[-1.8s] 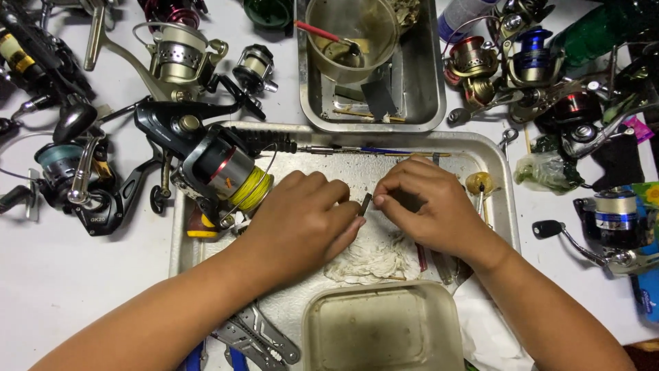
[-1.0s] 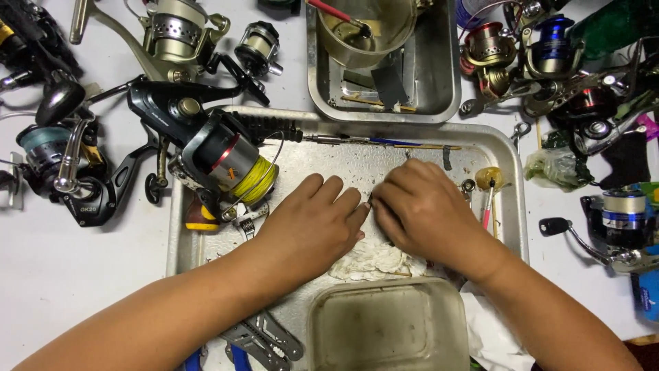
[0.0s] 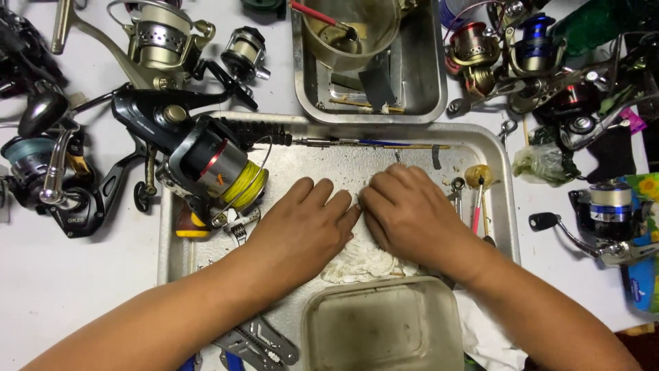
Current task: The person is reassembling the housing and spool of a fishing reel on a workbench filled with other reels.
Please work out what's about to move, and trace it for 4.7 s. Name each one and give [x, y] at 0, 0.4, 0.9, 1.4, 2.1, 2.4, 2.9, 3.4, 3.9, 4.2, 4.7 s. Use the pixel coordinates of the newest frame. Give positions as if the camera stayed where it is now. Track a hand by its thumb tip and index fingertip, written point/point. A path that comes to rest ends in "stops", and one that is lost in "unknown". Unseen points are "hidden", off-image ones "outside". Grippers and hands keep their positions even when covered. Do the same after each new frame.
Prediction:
left hand: [349, 233]/[348, 213] [348, 233]/[349, 212] [345, 233]/[348, 212] [343, 234]/[348, 211] [340, 226]/[350, 210] [342, 226]/[347, 214] [342, 225]/[347, 212] [364, 232]/[356, 239] [114, 153]/[107, 99] [131, 166]/[55, 86] [178, 156]/[93, 102]
right hand: [364, 201]/[372, 202] [368, 196]/[377, 198] [370, 193]/[380, 196] [401, 169]/[392, 177] [388, 187]/[388, 185] [369, 199]/[371, 197] [377, 191]/[376, 189] [393, 179]/[397, 186] [431, 196]/[427, 188] [439, 200]/[449, 198] [440, 196]/[431, 189]

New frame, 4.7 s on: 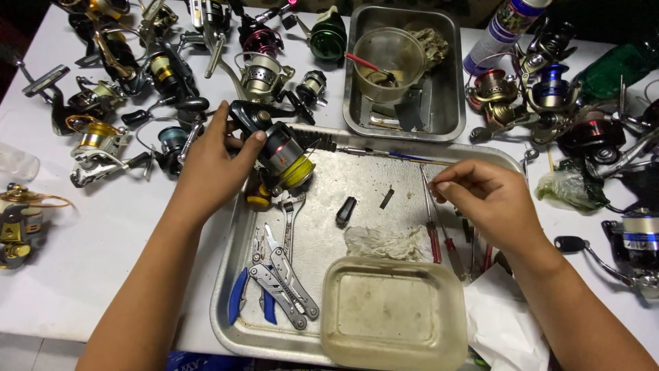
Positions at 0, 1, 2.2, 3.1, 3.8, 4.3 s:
black spinning reel with yellow line: [273, 146] [285, 147] [302, 143] [322, 148] stops
small black reel housing cover: [346, 210] [345, 212] [322, 165] [325, 151] [327, 151] [327, 146]
left hand: [262, 134]/[221, 104] [278, 131]/[259, 108] [315, 174]/[306, 126] [331, 170]/[321, 115] [323, 176]/[325, 126] [322, 171]/[314, 114]
right hand: [442, 187]/[435, 180] [353, 225]/[350, 212] [328, 173]/[327, 166] [363, 160]/[374, 135] [314, 167]/[327, 133] [307, 165]/[324, 127]

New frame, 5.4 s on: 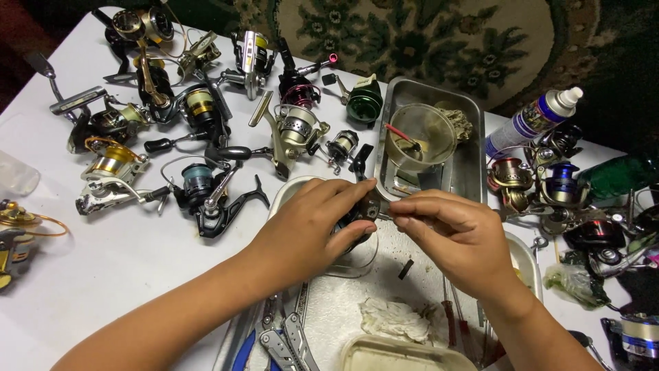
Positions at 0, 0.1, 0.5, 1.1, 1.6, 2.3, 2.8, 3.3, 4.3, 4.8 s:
right hand: [397, 222]/[393, 210] [394, 224]/[389, 213] [376, 227]/[369, 207] [379, 227]/[374, 212] [377, 230]/[377, 216] [377, 232]/[377, 217] [383, 234]/[385, 224] [378, 235]/[380, 222] [378, 236]/[381, 225] [436, 224]/[434, 206]

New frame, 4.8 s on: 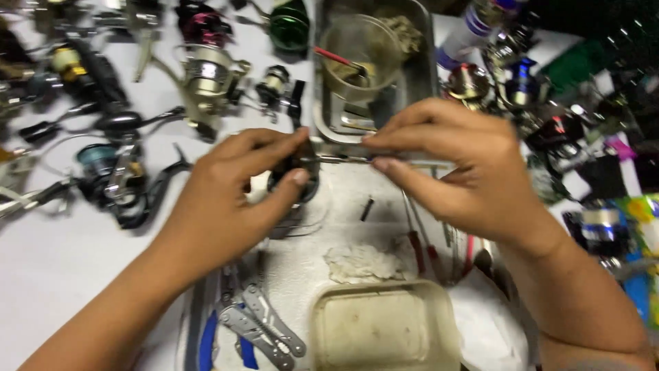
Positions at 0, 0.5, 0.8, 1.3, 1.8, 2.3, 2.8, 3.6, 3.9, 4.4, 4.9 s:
black spinning reel with yellow line: [291, 173] [295, 174] [293, 178] [281, 179] [275, 181] [276, 183] [277, 183] [272, 172] stops
small black reel housing cover: [306, 158] [305, 156] [304, 155] [295, 149] [290, 147] [292, 149] [293, 150] [288, 150] [288, 145] [289, 145] [293, 150]
clear-handled screwdriver with red collar: hidden [436, 250] [440, 240] [441, 232] [445, 204] [430, 209] [404, 229] [317, 289] [324, 286] [328, 270] [429, 239]
left hand: [303, 177]/[310, 130] [299, 169]/[308, 125] [301, 171]/[308, 126] [292, 166]/[302, 122] [287, 163]/[300, 119] [288, 164]/[299, 119] [287, 165]/[298, 120] [293, 178]/[291, 111] [292, 176]/[288, 109] [295, 176]/[287, 110] [296, 178]/[292, 114]
right hand: [374, 162]/[367, 140] [437, 274]/[437, 238] [448, 265]/[448, 225] unknown

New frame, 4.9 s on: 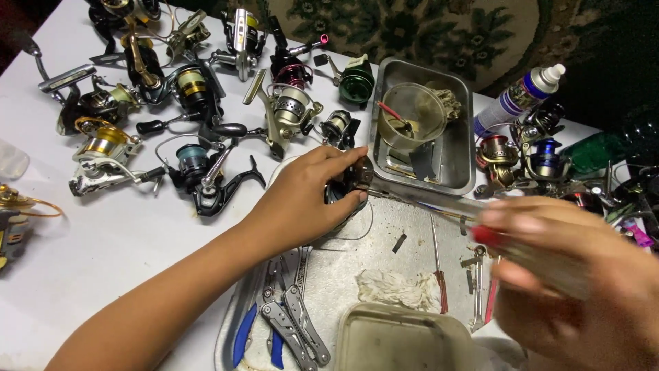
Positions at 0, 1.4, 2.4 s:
black spinning reel with yellow line: [345, 185] [346, 190] [379, 166]
small black reel housing cover: [362, 173] [359, 172] [403, 158]
clear-handled screwdriver with red collar: [486, 235] [473, 256] [473, 256]
thin red-handled screwdriver: [439, 271] [438, 258] [563, 272]
left hand: [362, 195]/[366, 146] [369, 196]/[364, 158] [412, 190]/[414, 131]
right hand: [518, 251]/[548, 236] [441, 293]/[443, 277] [576, 295]/[563, 267]

